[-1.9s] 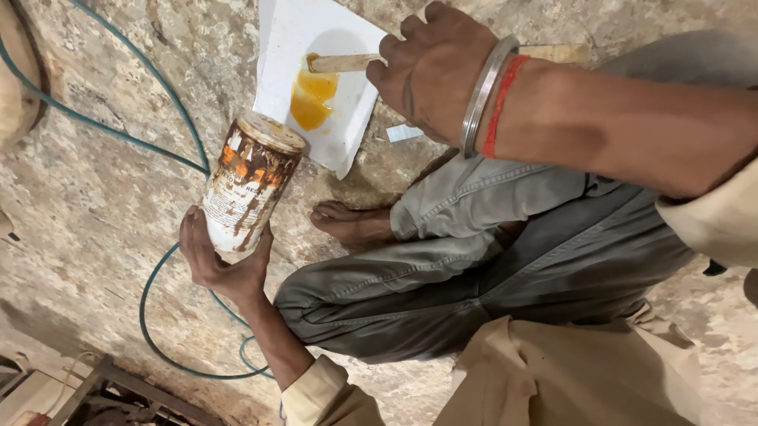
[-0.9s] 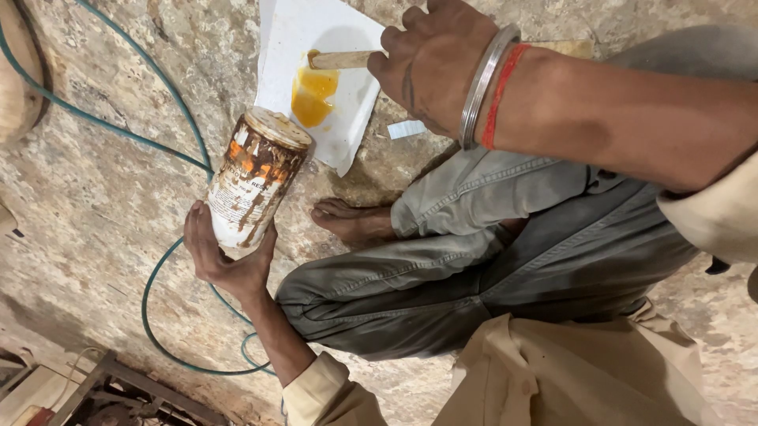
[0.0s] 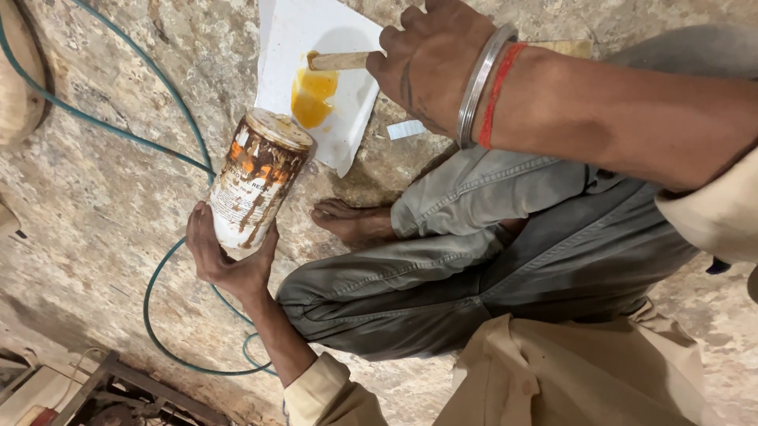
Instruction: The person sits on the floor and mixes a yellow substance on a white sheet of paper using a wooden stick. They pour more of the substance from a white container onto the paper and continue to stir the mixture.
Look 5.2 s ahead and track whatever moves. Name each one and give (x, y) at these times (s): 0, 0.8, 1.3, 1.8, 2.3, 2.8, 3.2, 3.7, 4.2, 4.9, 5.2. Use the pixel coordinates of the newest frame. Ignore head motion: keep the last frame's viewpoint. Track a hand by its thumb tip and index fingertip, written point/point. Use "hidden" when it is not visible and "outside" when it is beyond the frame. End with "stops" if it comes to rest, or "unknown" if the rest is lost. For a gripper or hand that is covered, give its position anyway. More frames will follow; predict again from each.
stained white cylindrical container: (257, 181) (257, 180) (257, 180) (257, 181) (251, 184) (233, 189) (229, 196) (224, 200) (228, 205) (230, 199) (234, 192)
flat wooden stick: (356, 59) (354, 59) (353, 58) (354, 58) (359, 57) (372, 55) (389, 50) (401, 57) (392, 63) (333, 53) (291, 62)
left hand: (265, 217)/(206, 204) (265, 216)/(207, 204) (266, 216)/(205, 206) (267, 216)/(208, 208) (266, 220)/(200, 212) (263, 229)/(185, 223) (263, 241)/(183, 233) (262, 249)/(187, 239) (261, 255)/(196, 233) (266, 251)/(204, 231) (269, 243)/(205, 226)
right hand: (438, 87)/(390, 52) (435, 88)/(387, 50) (432, 89)/(385, 48) (423, 81)/(383, 46) (427, 83)/(387, 45) (423, 71)/(407, 27) (439, 48)/(432, 12) (442, 73)/(423, 17) (432, 74)/(417, 53) (386, 54)/(361, 46) (347, 71)/(306, 53)

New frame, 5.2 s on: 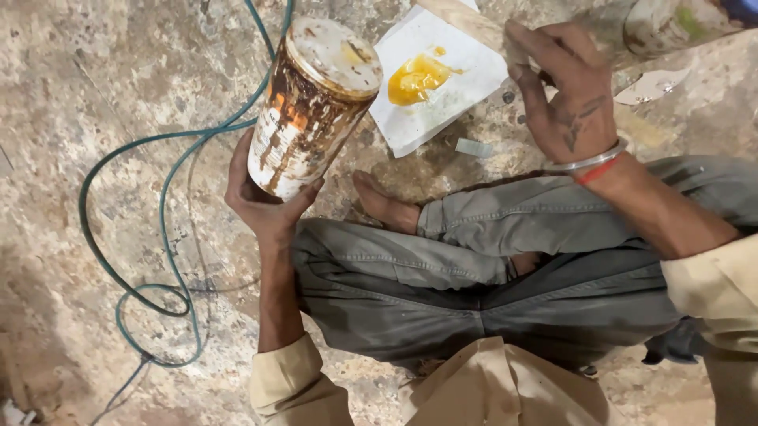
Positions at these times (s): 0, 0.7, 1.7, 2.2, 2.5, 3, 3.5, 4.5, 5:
stained white cylindrical container: (310, 111) (319, 113) (319, 103) (315, 97) (310, 96) (134, 170) (158, 259) (249, 283) (249, 283)
flat wooden stick: (486, 31) (430, 64) (428, 46) (434, 48) (430, 55) (451, 77) (469, 87) (471, 75) (456, 74)
left hand: (317, 180)/(254, 128) (321, 183)/(262, 126) (331, 175)/(268, 122) (342, 175)/(289, 126) (343, 175)/(293, 129) (236, 249)/(207, 199) (221, 280)/(184, 281) (259, 304)/(240, 321) (407, 139)/(377, 150)
right hand: (522, 70)/(514, 33) (476, 104)/(459, 64) (468, 94)/(458, 50) (471, 95)/(461, 48) (475, 104)/(458, 56) (484, 104)/(471, 81) (509, 105)/(487, 89) (502, 104)/(487, 81) (502, 105)/(476, 84)

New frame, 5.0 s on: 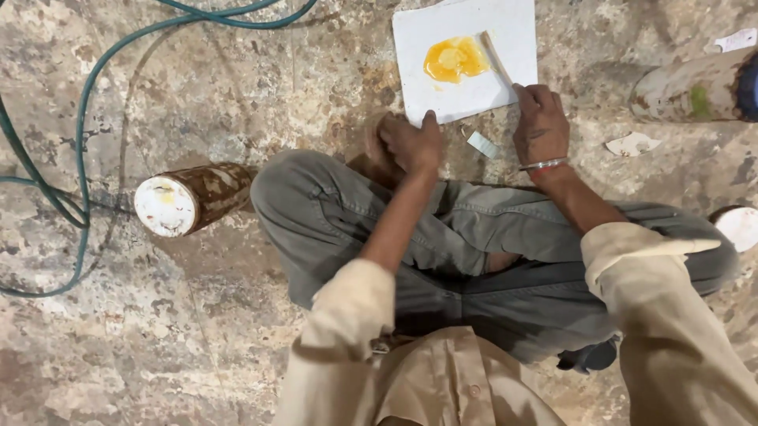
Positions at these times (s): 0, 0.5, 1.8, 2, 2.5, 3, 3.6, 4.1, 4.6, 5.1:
flat wooden stick: (503, 71) (490, 80) (495, 74) (502, 80) (501, 83) (492, 87) (506, 65) (492, 65) (487, 78) (489, 80)
left hand: (436, 111)/(398, 112) (424, 112)/(417, 100) (436, 112)/(429, 105) (435, 113)/(431, 106) (440, 111)/(435, 103) (443, 112)/(437, 105) (439, 108)/(428, 91) (436, 109)/(427, 86) (442, 109)/(436, 89) (442, 105)/(435, 85)
right hand: (529, 113)/(517, 87) (520, 119)/(506, 92) (520, 100)/(508, 87) (510, 108)/(514, 83) (516, 113)/(515, 92) (515, 115)/(510, 95) (528, 93)/(519, 78) (517, 96)/(505, 82) (504, 108)/(497, 90) (515, 106)/(502, 87)

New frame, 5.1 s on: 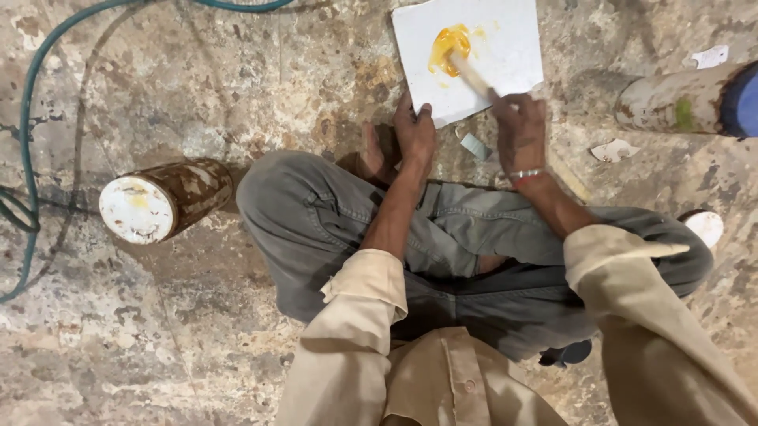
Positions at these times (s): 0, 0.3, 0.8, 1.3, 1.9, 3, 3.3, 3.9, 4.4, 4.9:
flat wooden stick: (477, 82) (484, 76) (467, 82) (483, 68) (467, 76) (476, 75) (482, 58) (472, 69) (474, 83) (469, 73)
right hand: (502, 109)/(490, 89) (497, 109)/(496, 94) (493, 105)/(482, 87) (509, 100)/(497, 80) (492, 107)/(478, 89) (488, 98)/(492, 78) (501, 82)/(495, 67) (487, 93)/(481, 74) (498, 106)/(487, 92) (488, 97)/(481, 80)

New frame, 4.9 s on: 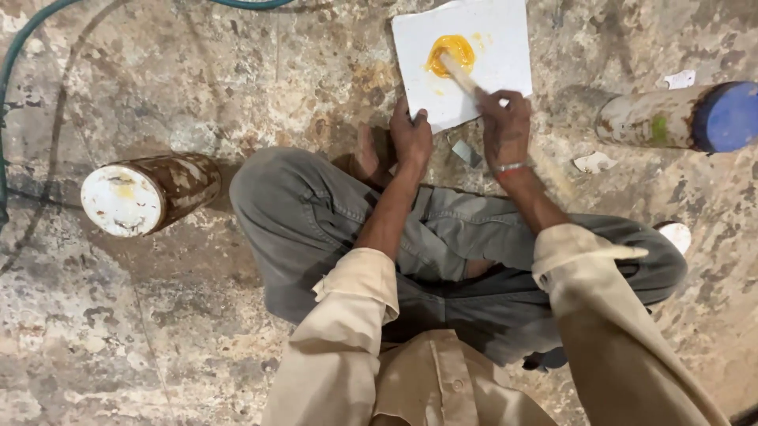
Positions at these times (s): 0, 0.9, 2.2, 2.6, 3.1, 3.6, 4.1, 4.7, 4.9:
flat wooden stick: (467, 82) (486, 76) (476, 68) (473, 67) (463, 75) (467, 79) (459, 79) (467, 89) (476, 66)
right hand: (483, 107)/(478, 90) (501, 102)/(497, 86) (499, 108)/(487, 80) (498, 104)/(483, 77) (489, 109)/(473, 83) (491, 117)/(480, 91) (488, 113)/(475, 85) (494, 121)/(490, 99) (498, 112)/(485, 86)

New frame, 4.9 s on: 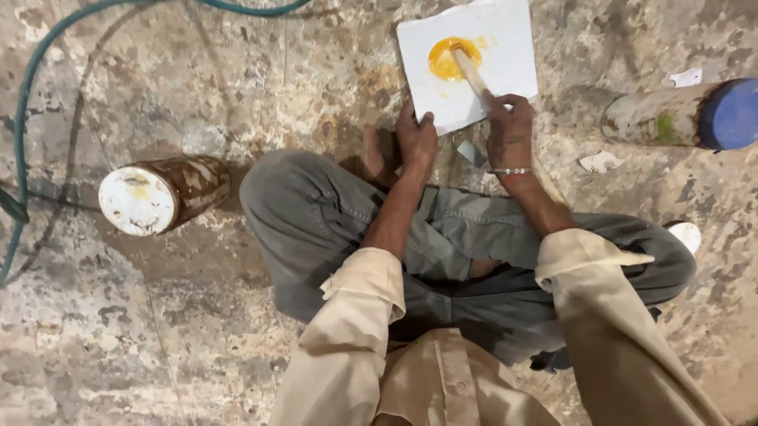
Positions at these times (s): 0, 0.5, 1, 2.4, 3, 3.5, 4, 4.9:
flat wooden stick: (476, 80) (472, 102) (485, 89) (485, 82) (467, 74) (474, 78) (462, 91) (467, 77)
right hand: (499, 124)/(485, 99) (500, 137)/(486, 115) (502, 123)/(492, 101) (509, 112)/(498, 91) (494, 101)/(478, 83) (496, 110)/(487, 88) (478, 116)/(480, 101) (479, 102)/(483, 92)

